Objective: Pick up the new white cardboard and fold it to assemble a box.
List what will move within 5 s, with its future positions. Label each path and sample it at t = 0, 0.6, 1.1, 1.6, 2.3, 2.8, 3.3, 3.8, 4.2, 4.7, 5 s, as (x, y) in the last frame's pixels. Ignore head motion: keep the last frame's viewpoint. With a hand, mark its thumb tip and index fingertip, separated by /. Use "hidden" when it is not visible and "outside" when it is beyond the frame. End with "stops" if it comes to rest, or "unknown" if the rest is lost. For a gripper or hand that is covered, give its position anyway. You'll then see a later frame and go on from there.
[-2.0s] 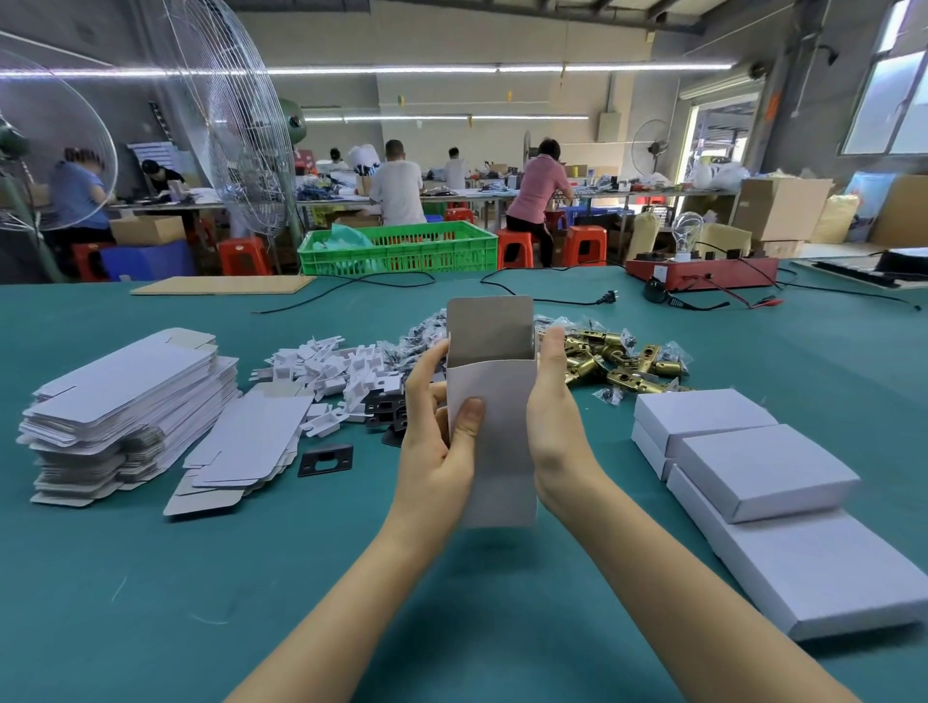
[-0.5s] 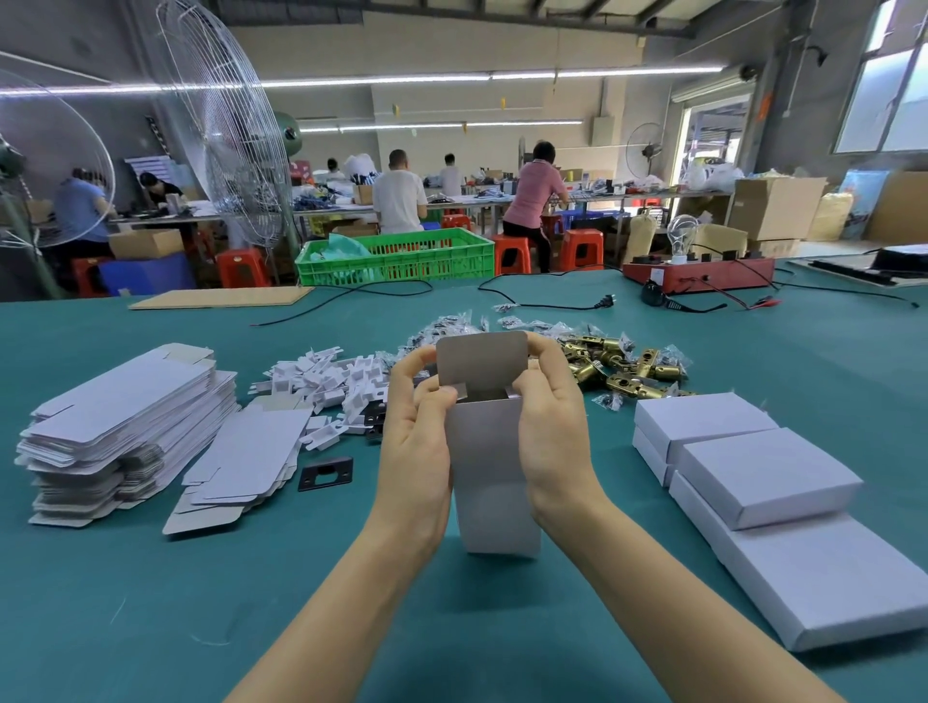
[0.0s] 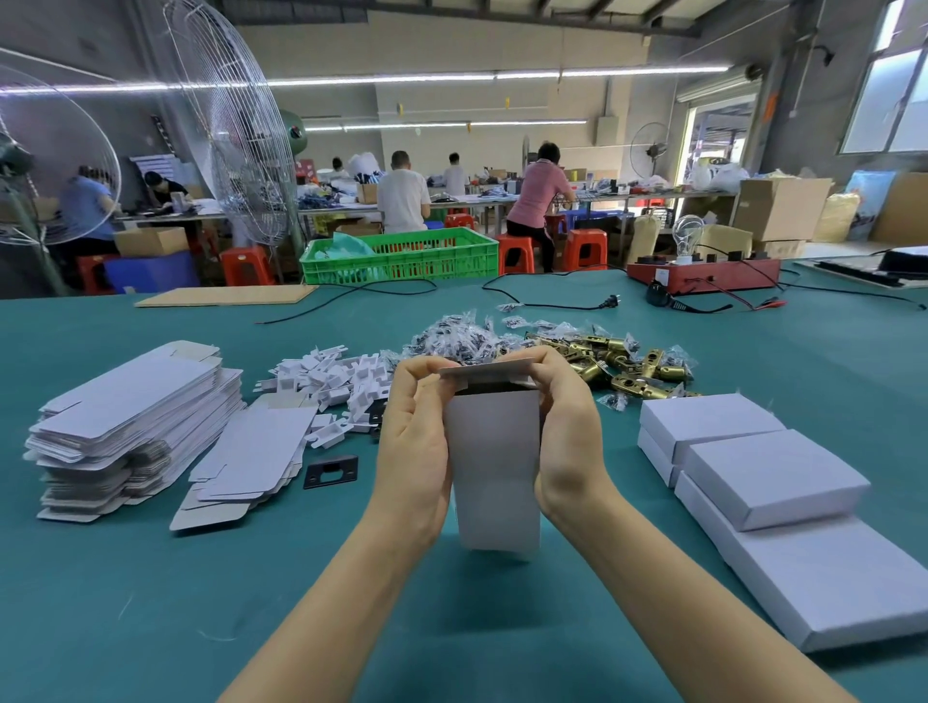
small white cardboard box: (494, 461) (490, 462) (491, 457) (488, 459) (484, 462) (487, 464) (487, 465) (493, 466) (497, 456) (489, 421) (458, 420)
left hand: (447, 372)/(458, 374) (447, 359)/(463, 366) (449, 358)/(464, 338) (459, 363)/(478, 352) (470, 364)/(470, 353) (463, 369)/(468, 362) (454, 365)/(473, 367) (449, 371)/(489, 372) (471, 370)/(481, 358) (480, 439)/(492, 404) (472, 437)/(418, 386)
right hand: (523, 364)/(493, 375) (502, 360)/(488, 375) (507, 353)/(492, 353) (506, 359)/(493, 353) (484, 364)/(487, 358) (492, 362)/(488, 363) (499, 357)/(488, 369) (508, 362)/(494, 368) (516, 359)/(506, 359) (481, 378)/(470, 406) (482, 453)/(473, 422)

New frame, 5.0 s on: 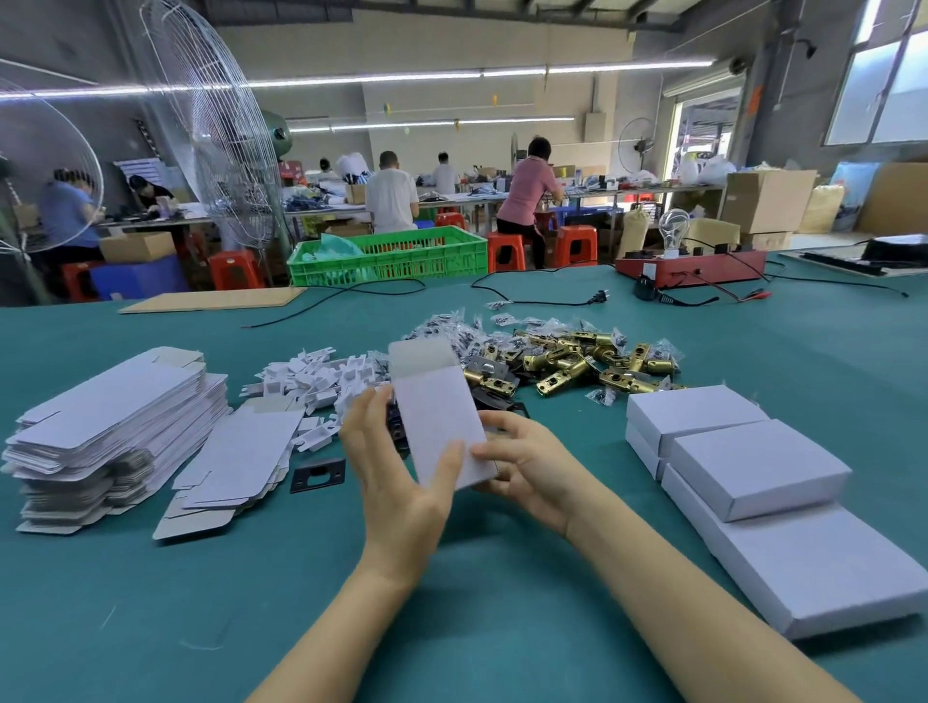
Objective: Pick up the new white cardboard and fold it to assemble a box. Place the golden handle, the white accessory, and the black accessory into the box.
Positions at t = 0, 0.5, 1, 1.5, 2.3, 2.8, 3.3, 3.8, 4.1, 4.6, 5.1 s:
small white cardboard box: (441, 420) (449, 460) (435, 446) (433, 444) (434, 443) (434, 442) (446, 445) stops
golden latch handle: (563, 377) (563, 377) (563, 377) (563, 377) (545, 397) (534, 409) (529, 348) (456, 374) (451, 394) hidden hidden
left hand: (455, 436)/(400, 387) (469, 462)/(450, 427) (458, 450)/(436, 424) (454, 449)/(435, 422) (456, 448)/(436, 422) (455, 449)/(438, 419) (466, 460)/(453, 423) (470, 466)/(458, 431) (470, 465)/(458, 427) (469, 462)/(456, 427) (466, 460)/(451, 431)
right hand: (466, 453)/(458, 421) (471, 461)/(472, 450) (565, 401)/(550, 396) (534, 389)/(548, 383) (568, 371)/(587, 360) (546, 357)/(557, 372) (547, 300)/(558, 305) (468, 310)/(486, 315) (442, 349)/(462, 343) (467, 393)/(480, 393) (495, 338)/(494, 349)

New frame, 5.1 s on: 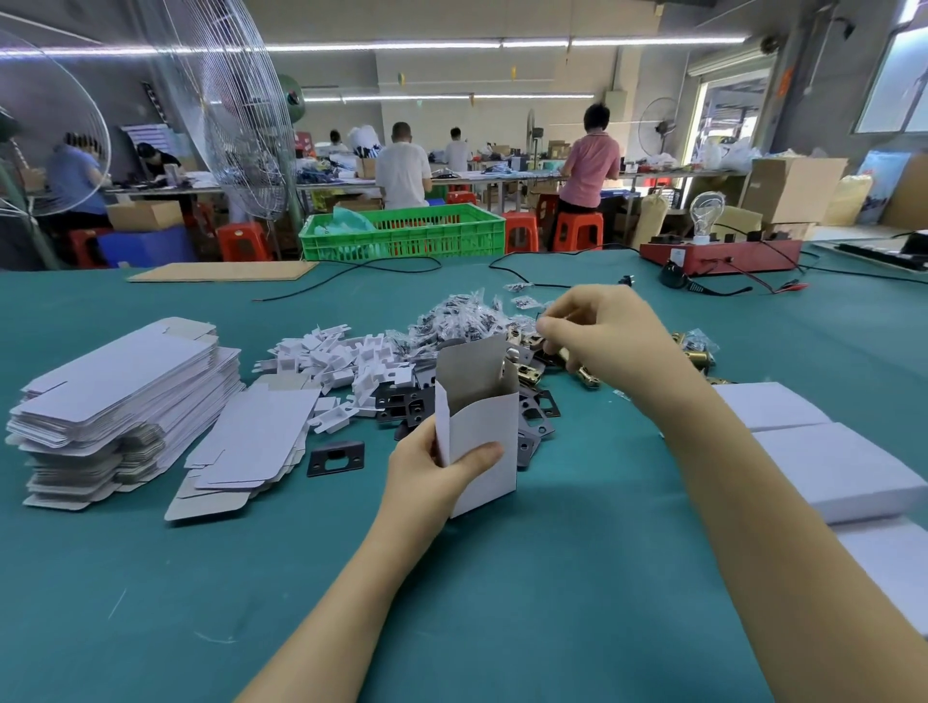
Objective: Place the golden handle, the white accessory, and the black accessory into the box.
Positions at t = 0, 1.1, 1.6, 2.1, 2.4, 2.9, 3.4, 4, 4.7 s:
white plastic accessory: hidden hidden hidden (398, 320) (512, 324) (487, 407) hidden hidden hidden
black strike plate: (525, 418) (525, 418) (525, 418) (525, 418) (525, 418) (525, 418) (525, 418) (525, 418) (559, 388)
right hand: (539, 321)/(538, 333) (339, 421)/(327, 394) unknown

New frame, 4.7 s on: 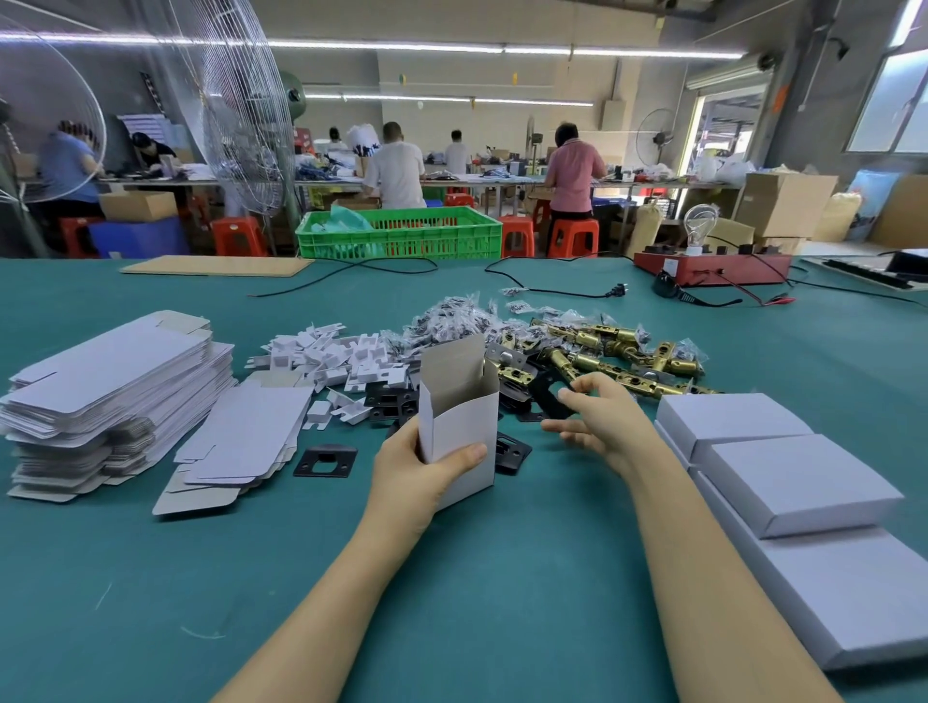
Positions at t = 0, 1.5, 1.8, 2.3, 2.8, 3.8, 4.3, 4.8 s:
small white cardboard box: (460, 431) (476, 448) (475, 448) (461, 435) (431, 425) (436, 426) (435, 423) (480, 439)
black strike plate: (551, 393) (481, 378) (471, 399) hidden hidden hidden hidden hidden
small clear bag of screws: hidden hidden hidden hidden hidden hidden (562, 324) (505, 327)
left hand: (484, 446)/(465, 417) (499, 466)/(490, 428) (496, 465)/(489, 428) (492, 453)/(470, 421) (457, 430)/(438, 412) (464, 431)/(444, 411) (463, 427)/(441, 408) (501, 470)/(499, 423)
right hand: (559, 395)/(569, 393) (487, 360)/(455, 362) (470, 376)/(442, 377) (548, 312)/(541, 320) (557, 383)/(556, 400) (523, 345)/(537, 340) (565, 321)/(567, 327) (529, 330)/(516, 306)

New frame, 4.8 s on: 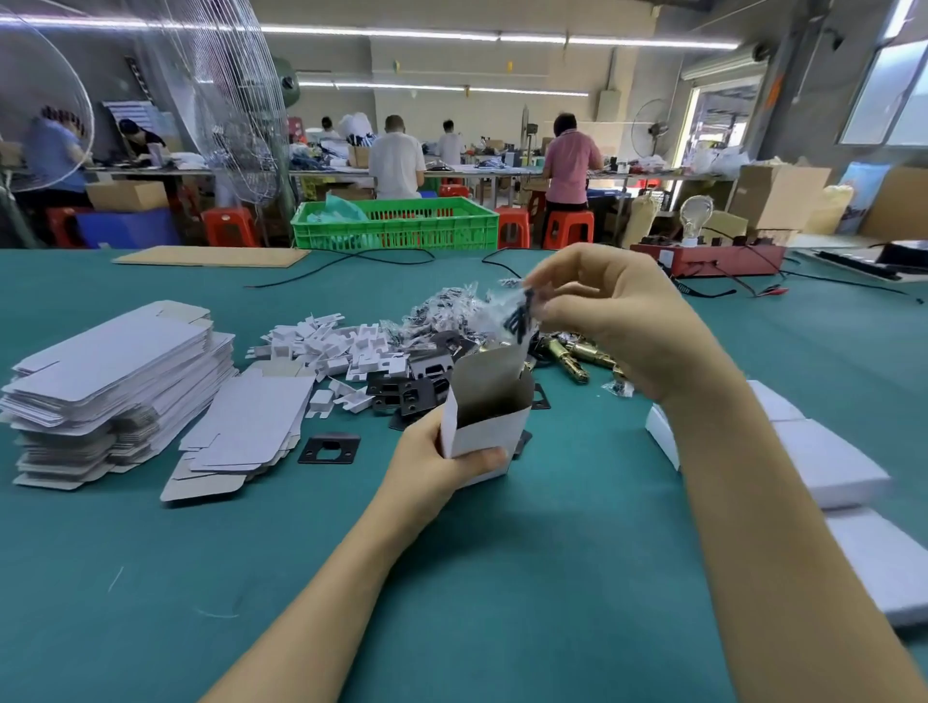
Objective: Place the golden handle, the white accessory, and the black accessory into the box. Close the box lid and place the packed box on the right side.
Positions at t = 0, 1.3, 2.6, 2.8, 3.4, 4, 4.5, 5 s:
small white cardboard box: (486, 425) (488, 431) (499, 443) stops
left hand: (506, 454)/(504, 409) (503, 436)/(497, 402) (473, 397)/(493, 369) (472, 392)/(492, 374) (486, 380)/(499, 390) (475, 403)/(475, 378) (470, 399)/(487, 374) (467, 401)/(484, 388)
right hand: (535, 317)/(523, 293) (519, 343)/(478, 369) (517, 387)/(503, 364) (526, 382)/(511, 368) (545, 390)/(518, 392) (532, 402)/(528, 379) (523, 398)/(523, 384) (522, 402)/(520, 394)

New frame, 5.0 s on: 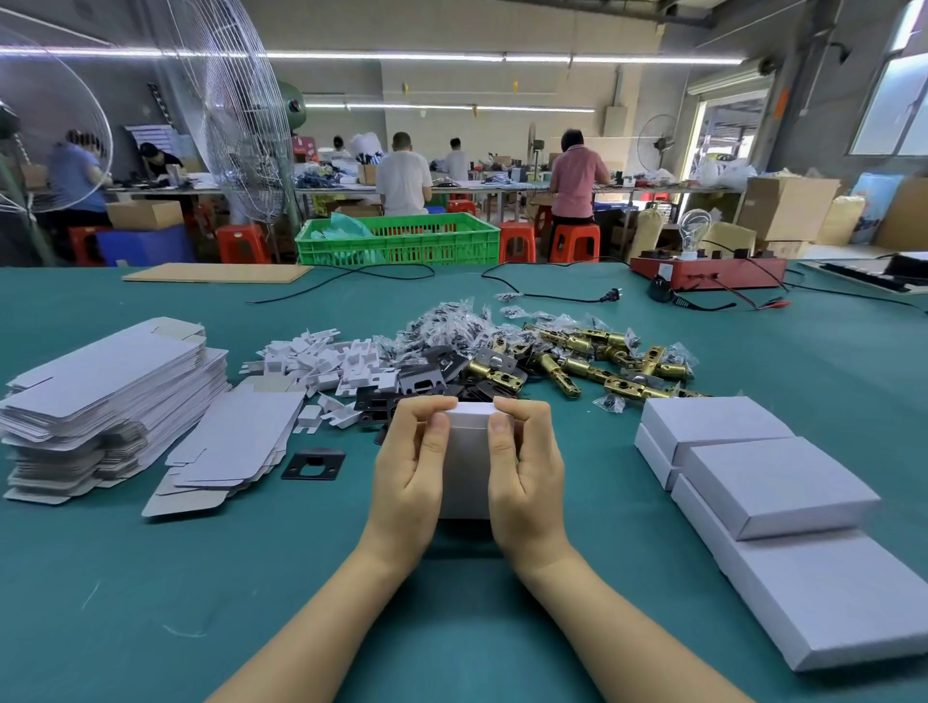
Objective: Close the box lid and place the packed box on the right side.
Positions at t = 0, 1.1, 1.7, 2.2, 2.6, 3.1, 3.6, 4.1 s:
small white cardboard box: (467, 461) (462, 459) (462, 457) (490, 461) (461, 461) (515, 427) (856, 555) (838, 551)
left hand: (439, 416)/(456, 404) (442, 427)/(459, 418) (452, 429)/(457, 416) (463, 440)/(465, 427) (434, 408)/(442, 452) (428, 404)/(465, 454) (443, 409)/(475, 457) (456, 417)/(475, 458)
right hand: (495, 418)/(490, 410) (484, 423)/(482, 409) (480, 418)/(480, 411) (509, 414)/(523, 420) (432, 488)/(466, 408) (489, 448)/(522, 364) (787, 580)/(848, 480) (759, 569)/(841, 511)

